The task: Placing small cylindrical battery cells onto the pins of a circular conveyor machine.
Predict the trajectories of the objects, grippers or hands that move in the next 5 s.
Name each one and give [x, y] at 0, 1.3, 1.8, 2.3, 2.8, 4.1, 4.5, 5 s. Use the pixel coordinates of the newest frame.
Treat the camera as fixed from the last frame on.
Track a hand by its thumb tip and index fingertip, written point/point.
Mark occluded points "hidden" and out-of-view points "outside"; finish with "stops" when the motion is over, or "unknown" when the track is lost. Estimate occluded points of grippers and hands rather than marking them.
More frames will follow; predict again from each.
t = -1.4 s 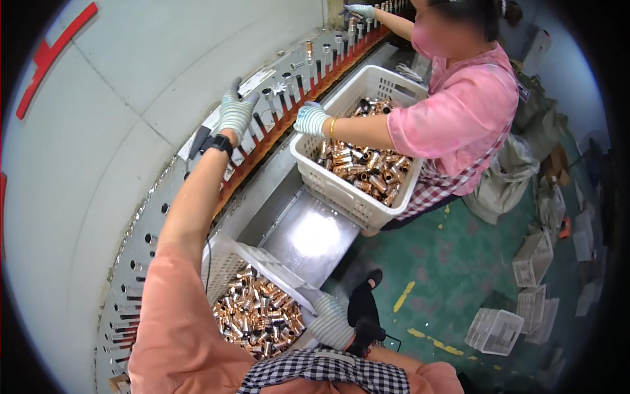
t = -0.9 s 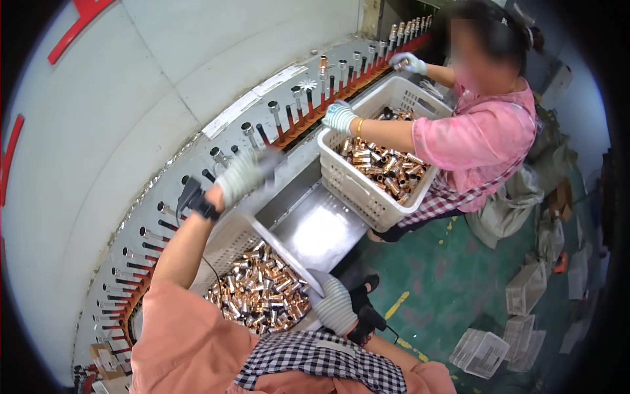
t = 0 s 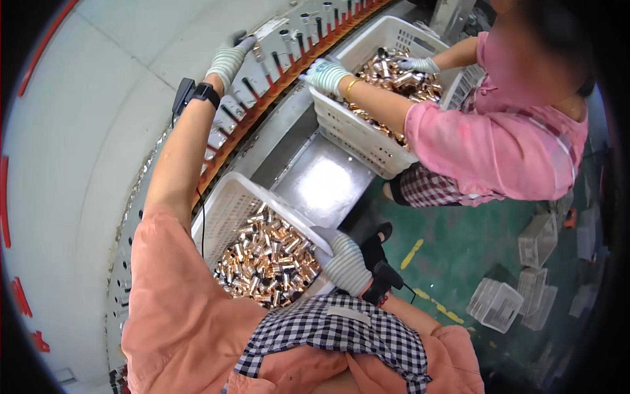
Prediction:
white perforated plastic basket of copper-colored cells: [264, 251] [237, 267] [242, 269] [235, 264] [269, 244] [267, 263] [266, 254] [273, 256]
small copper-colored cylindrical cell: hidden hidden hidden hidden [246, 51] [268, 34] hidden hidden
left hand: [251, 36]/[246, 30] [288, 291]/[291, 281] [240, 245]/[234, 235] [277, 230]/[278, 224] [268, 53]/[237, 28] [241, 140]/[242, 132] [243, 42]/[233, 34] [253, 77]/[252, 83]
right hand: [320, 248]/[315, 231] [324, 237]/[324, 218] [326, 239]/[327, 218] [324, 240]/[323, 222] [328, 244]/[323, 226] [324, 248]/[320, 230] [323, 247]/[318, 230] [318, 249]/[312, 230]

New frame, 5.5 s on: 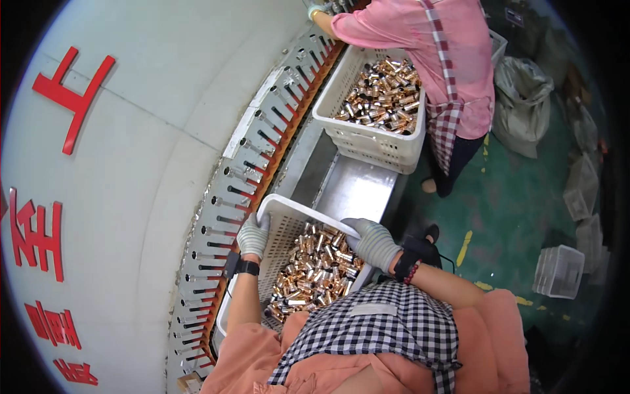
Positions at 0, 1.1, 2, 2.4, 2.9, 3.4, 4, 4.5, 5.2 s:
white perforated plastic basket of copper-colored cells: [300, 264] [299, 270] [326, 285] [332, 283] [319, 289] [317, 290] stops
left hand: [266, 216]/[257, 218] [231, 259]/[234, 263] [240, 324]/[243, 335] [252, 345]/[254, 354] [230, 268]/[231, 275] [227, 278]/[229, 282] stops
right hand: [349, 237]/[343, 225] [354, 201]/[353, 195] [310, 217]/[309, 210] [303, 217]/[311, 216] [303, 166]/[296, 158] [311, 135]/[308, 127] [310, 147]/[307, 140] [314, 144]/[313, 144] [313, 155]/[310, 156]

